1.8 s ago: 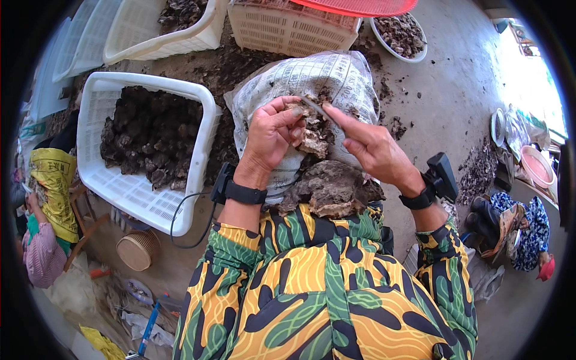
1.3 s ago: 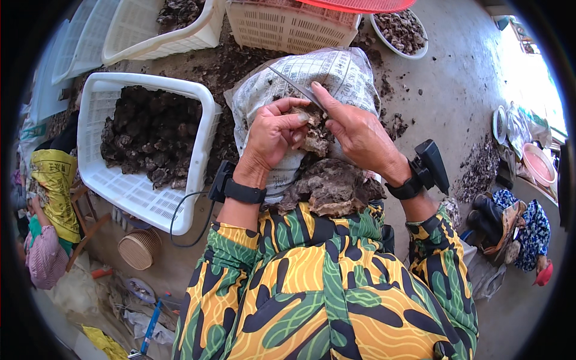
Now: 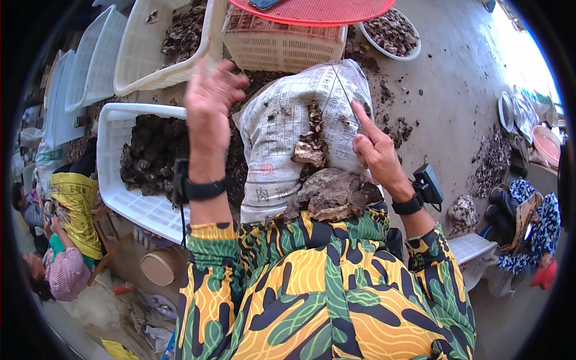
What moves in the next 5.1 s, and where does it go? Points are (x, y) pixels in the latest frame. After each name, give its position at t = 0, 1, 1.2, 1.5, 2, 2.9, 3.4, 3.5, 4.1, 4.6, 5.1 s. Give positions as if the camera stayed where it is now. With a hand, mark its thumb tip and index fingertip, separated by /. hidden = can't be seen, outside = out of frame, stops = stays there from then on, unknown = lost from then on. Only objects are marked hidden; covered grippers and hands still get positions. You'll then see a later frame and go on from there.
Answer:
knife with pale handle: (351, 103) (334, 108) (333, 108) (322, 106) (314, 132) (294, 106) (303, 98) (301, 99) (304, 95) (330, 102) (332, 107)
curled brown peel piece with pale edges: (309, 152) (313, 132) (311, 133) (310, 133) (287, 140) (282, 129) (281, 128) (281, 129) (281, 129) (280, 131) (287, 132)
left hand: (228, 74)/(224, 56) (298, 139)/(306, 130) (303, 142)/(305, 126) (300, 143)/(303, 123) (273, 134)/(285, 117) (284, 132)/(285, 127) (286, 132)/(286, 127) (286, 132)/(286, 127) (288, 131)/(290, 127) (296, 134)/(296, 128) (302, 136)/(301, 126)
right hand: (358, 139)/(355, 105) (328, 129)/(332, 77) (324, 134)/(324, 80) (323, 137)/(318, 88) (338, 156)/(319, 123) (307, 128)/(295, 90) (309, 123)/(304, 81) (308, 123)/(303, 84) (310, 119)/(307, 80) (319, 121)/(320, 82) (331, 128)/(323, 92)

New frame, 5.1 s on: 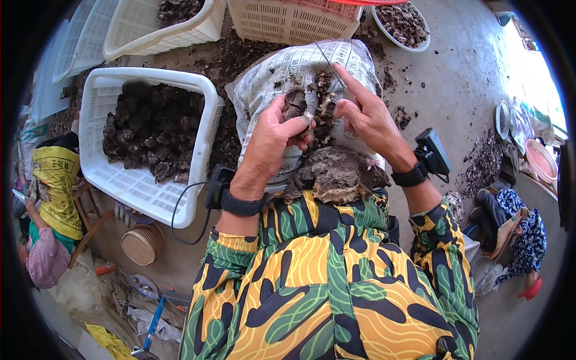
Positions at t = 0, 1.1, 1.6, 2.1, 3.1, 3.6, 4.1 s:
knife with pale handle: (344, 87) (327, 115) (339, 111) (311, 93) (332, 113) (338, 110) (313, 94)
left hand: (310, 114)/(308, 103) (302, 108)/(305, 107) (302, 107)/(306, 103) (304, 107)/(309, 102) (306, 109)/(300, 100) stops
right hand: (340, 108)/(335, 71) (352, 138)/(331, 106) (364, 134)/(343, 107) (339, 115)/(317, 87) (360, 136)/(340, 106) (362, 133)/(342, 104) (343, 117)/(325, 88)

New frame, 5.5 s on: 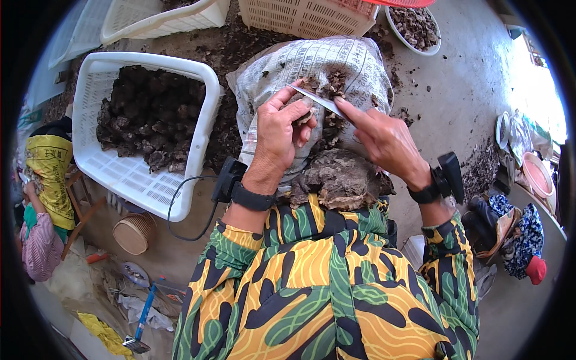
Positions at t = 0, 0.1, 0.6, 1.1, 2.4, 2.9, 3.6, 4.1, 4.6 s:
knife with pale handle: (335, 108) (346, 113) (318, 90) (316, 90) (343, 118) (327, 105) (370, 90) (354, 84) (345, 100)
curled brown peel piece with pale edges: (302, 106) (303, 106) (304, 101) (306, 104) (306, 104) (307, 109) (310, 110) (317, 98) (305, 91)
left hand: (306, 99)/(304, 83) (306, 99)/(304, 83) (308, 100)/(304, 83) (315, 102)/(318, 91) (295, 99)/(305, 94) (304, 101)/(312, 100) (311, 103)/(318, 99) (319, 107)/(322, 100) (307, 101)/(311, 101)
right hand: (358, 127)/(342, 97) (365, 135)/(350, 104) (346, 116)/(329, 83) (337, 110)/(328, 76) (364, 120)/(337, 94) (344, 108)/(320, 84) (364, 104)/(358, 67) (339, 105)/(346, 66) (363, 135)/(351, 95)

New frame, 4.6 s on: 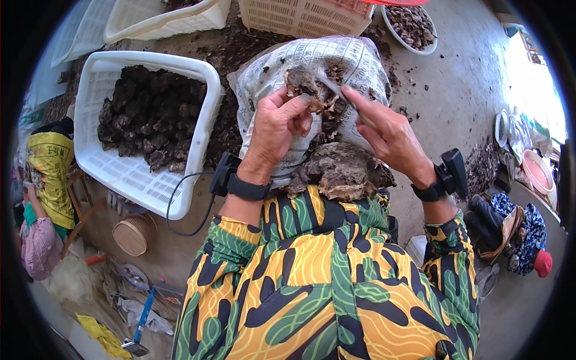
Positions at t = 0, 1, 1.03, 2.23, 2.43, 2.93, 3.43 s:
knife with pale handle: (342, 94) (348, 112) (348, 112) (343, 112) (336, 105) (342, 108) (330, 106)
curled brown peel piece with pale edges: (303, 85) (307, 90) (307, 90) (316, 91) (314, 88) (322, 92) (321, 94)
left hand: (305, 95)/(309, 95) (311, 100)/(300, 78) (310, 99)/(299, 78) (313, 102)/(307, 80) (313, 101)/(305, 78) (319, 106)/(312, 83) (322, 112)/(317, 92)
right hand: (361, 128)/(348, 87) (379, 141)/(353, 111) (379, 140)/(353, 111) (371, 136)/(351, 107) (368, 130)/(346, 100) (368, 128)/(349, 98) (354, 126)/(333, 92)

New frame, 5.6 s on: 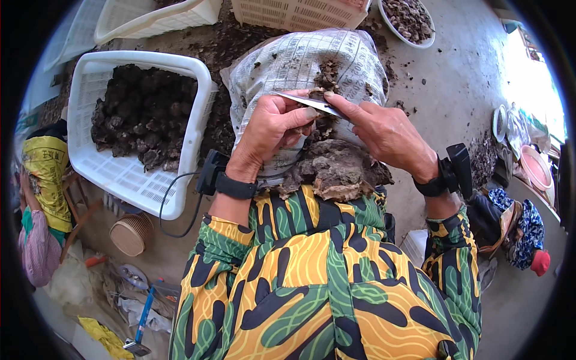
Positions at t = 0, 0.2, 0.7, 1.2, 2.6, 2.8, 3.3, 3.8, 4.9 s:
knife with pale handle: (328, 108) (349, 82) (360, 119) (355, 118) (366, 99) (358, 110) (346, 107) (338, 105) (327, 121)
curled brown peel piece with pale edges: (318, 99) (322, 108) (315, 100) (313, 97) (313, 90) (310, 88) (317, 102) (316, 100) (317, 96)
left hand: (311, 109)/(315, 98) (314, 114)/(319, 100) (311, 111)/(315, 93) (307, 106)/(312, 94) (303, 98)/(310, 87) (302, 93)/(306, 78) (303, 102)/(299, 83) (309, 107)/(304, 74) (311, 109)/(306, 76)
right hand: (358, 126)/(332, 93) (362, 107)/(347, 71) (389, 141)/(365, 114) (385, 142)/(362, 115) (380, 133)/(371, 92) (372, 139)/(362, 92) (363, 137)/(351, 97) (359, 138)/(346, 98) (357, 149)/(331, 110)

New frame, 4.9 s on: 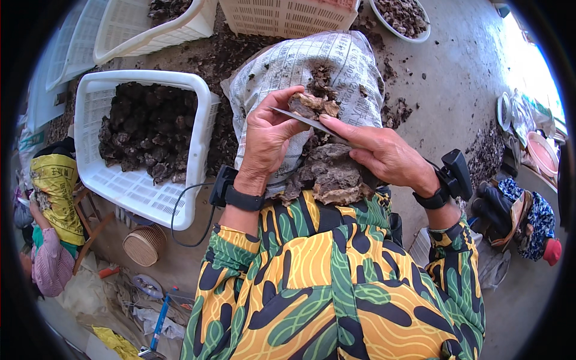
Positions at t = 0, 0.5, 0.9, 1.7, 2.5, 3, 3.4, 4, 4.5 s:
knife with pale handle: (324, 130) (310, 122) (326, 113) (357, 74) (343, 91) (350, 89) (359, 86) (359, 95) (338, 91)
curled brown peel piece with pale edges: (312, 106) (321, 109) (313, 112) (315, 103) (327, 134) (327, 125) (301, 112) (309, 115) (319, 128)
left hand: (307, 119)/(300, 87) (314, 122)/(309, 95) (311, 119)/(304, 98) (316, 116)/(306, 102) (323, 138)/(324, 135) (320, 130)/(325, 118) (301, 115)/(310, 93) (313, 125)/(314, 101) (323, 138)/(328, 112)
right hand: (356, 155)/(327, 118) (336, 148)/(311, 108) (346, 141)/(320, 103) (334, 104)/(351, 42) (342, 126)/(323, 67) (341, 117)/(333, 60) (351, 103)/(350, 57) (349, 121)/(346, 69) (326, 118)/(327, 69)

